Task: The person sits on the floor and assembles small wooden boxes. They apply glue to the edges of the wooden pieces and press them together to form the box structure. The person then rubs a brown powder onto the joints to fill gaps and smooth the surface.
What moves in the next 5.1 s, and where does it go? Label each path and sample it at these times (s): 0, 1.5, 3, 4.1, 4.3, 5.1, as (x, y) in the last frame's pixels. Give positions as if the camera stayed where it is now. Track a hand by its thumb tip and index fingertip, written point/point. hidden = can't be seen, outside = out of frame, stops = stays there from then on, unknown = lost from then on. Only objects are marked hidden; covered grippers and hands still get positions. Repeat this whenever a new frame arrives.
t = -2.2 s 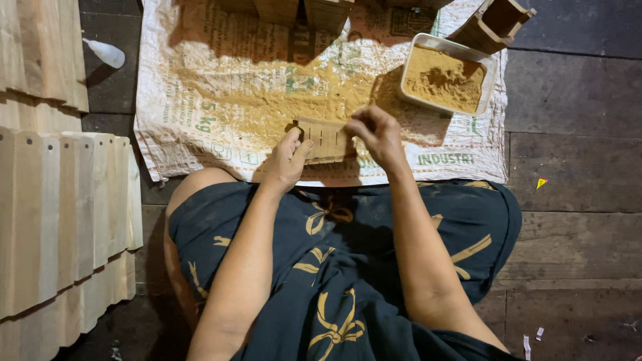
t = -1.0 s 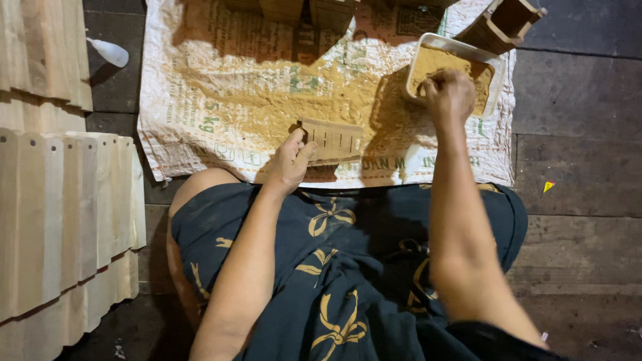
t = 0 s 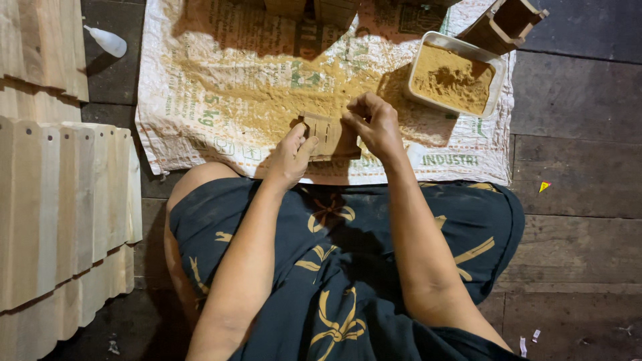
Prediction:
white glue bottle with orange label: (413, 155) (413, 155) (413, 155) hidden hidden (428, 160)
right hand: (342, 115)/(349, 108) (429, 93)/(434, 90) (342, 142)/(322, 133) (380, 135)/(363, 137) (418, 156)/(401, 151) (416, 164)/(428, 152)

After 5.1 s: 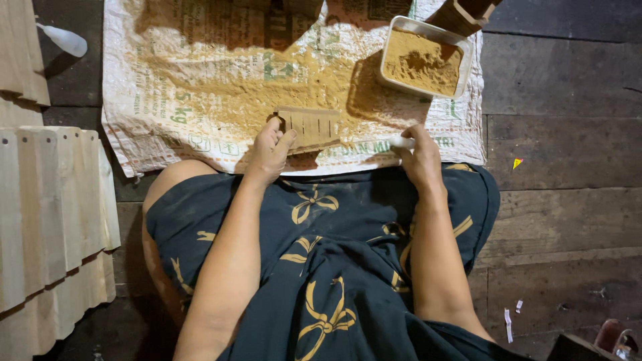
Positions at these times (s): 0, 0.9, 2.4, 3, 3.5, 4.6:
white glue bottle with orange label: (403, 144) (336, 150) (328, 140) (302, 133) stops
left hand: (292, 132)/(290, 132) (294, 134)/(292, 133) (281, 125)/(292, 139) (271, 116)/(291, 116) (274, 119)/(289, 117) (275, 123)/(292, 128)
right hand: (393, 150)/(403, 136) (329, 159)/(333, 141) (322, 146)/(331, 129) (301, 137)/(303, 122) (300, 136)/(298, 122) (305, 132)/(303, 124)

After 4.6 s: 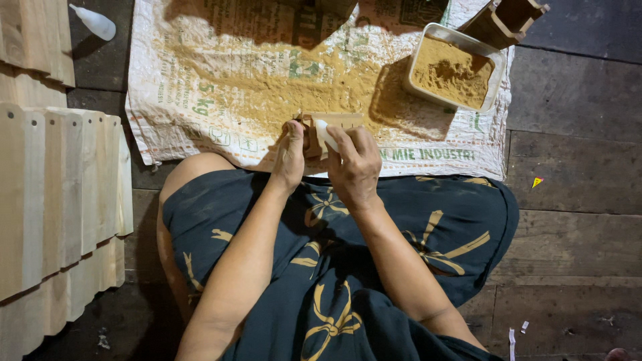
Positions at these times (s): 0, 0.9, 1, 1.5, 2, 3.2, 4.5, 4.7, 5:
small slatted wooden box: (327, 132) (326, 136) (326, 136) (326, 136) (330, 135) (304, 114) (285, 105) (280, 98) (258, 102)
white glue bottle with orange label: (328, 136) (349, 139) (352, 139) (363, 138) (385, 136) (455, 141) (459, 125) stops
left hand: (298, 124)/(313, 129) (294, 119)/(300, 151) (294, 119)/(301, 150) (296, 120)/(301, 151) (292, 120)/(298, 152) (300, 140)/(288, 125) (281, 130)/(285, 134) (286, 120)/(281, 128) (268, 109)/(253, 124)
right hand: (330, 137)/(329, 128) (350, 139)/(349, 131) (351, 139)/(352, 132) (361, 139)/(363, 132) (380, 143)/(387, 133) (446, 139)/(457, 131) (451, 141)/(474, 132) (460, 144)/(487, 134) (463, 139)/(482, 126)

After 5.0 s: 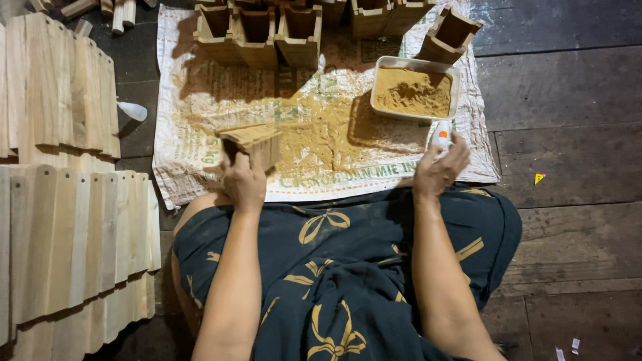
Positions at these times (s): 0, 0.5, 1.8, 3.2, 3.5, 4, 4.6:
small slatted wooden box: (251, 146) (293, 174) (295, 148) (294, 155) stops
left hand: (259, 151)/(250, 165) (265, 159)/(277, 161) (308, 171)/(264, 125) (303, 179)/(281, 131) (296, 180)/(273, 131) stops
right hand: (439, 147)/(451, 132) (333, 174)/(333, 152) (335, 169)/(340, 164) (357, 157)/(356, 154) (350, 154)/(355, 145) (340, 137)/(342, 135) (323, 143)/(325, 140)

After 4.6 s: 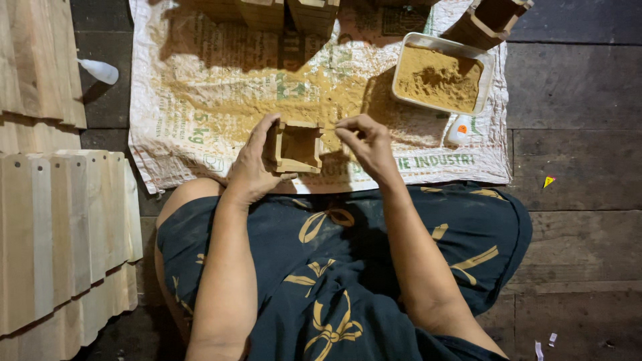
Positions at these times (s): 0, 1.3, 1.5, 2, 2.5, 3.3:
right hand: (334, 133)/(336, 129) (338, 115)/(345, 102) (341, 115)/(346, 114) (314, 127)/(317, 122) (312, 126)/(318, 112) (313, 125)/(320, 111)

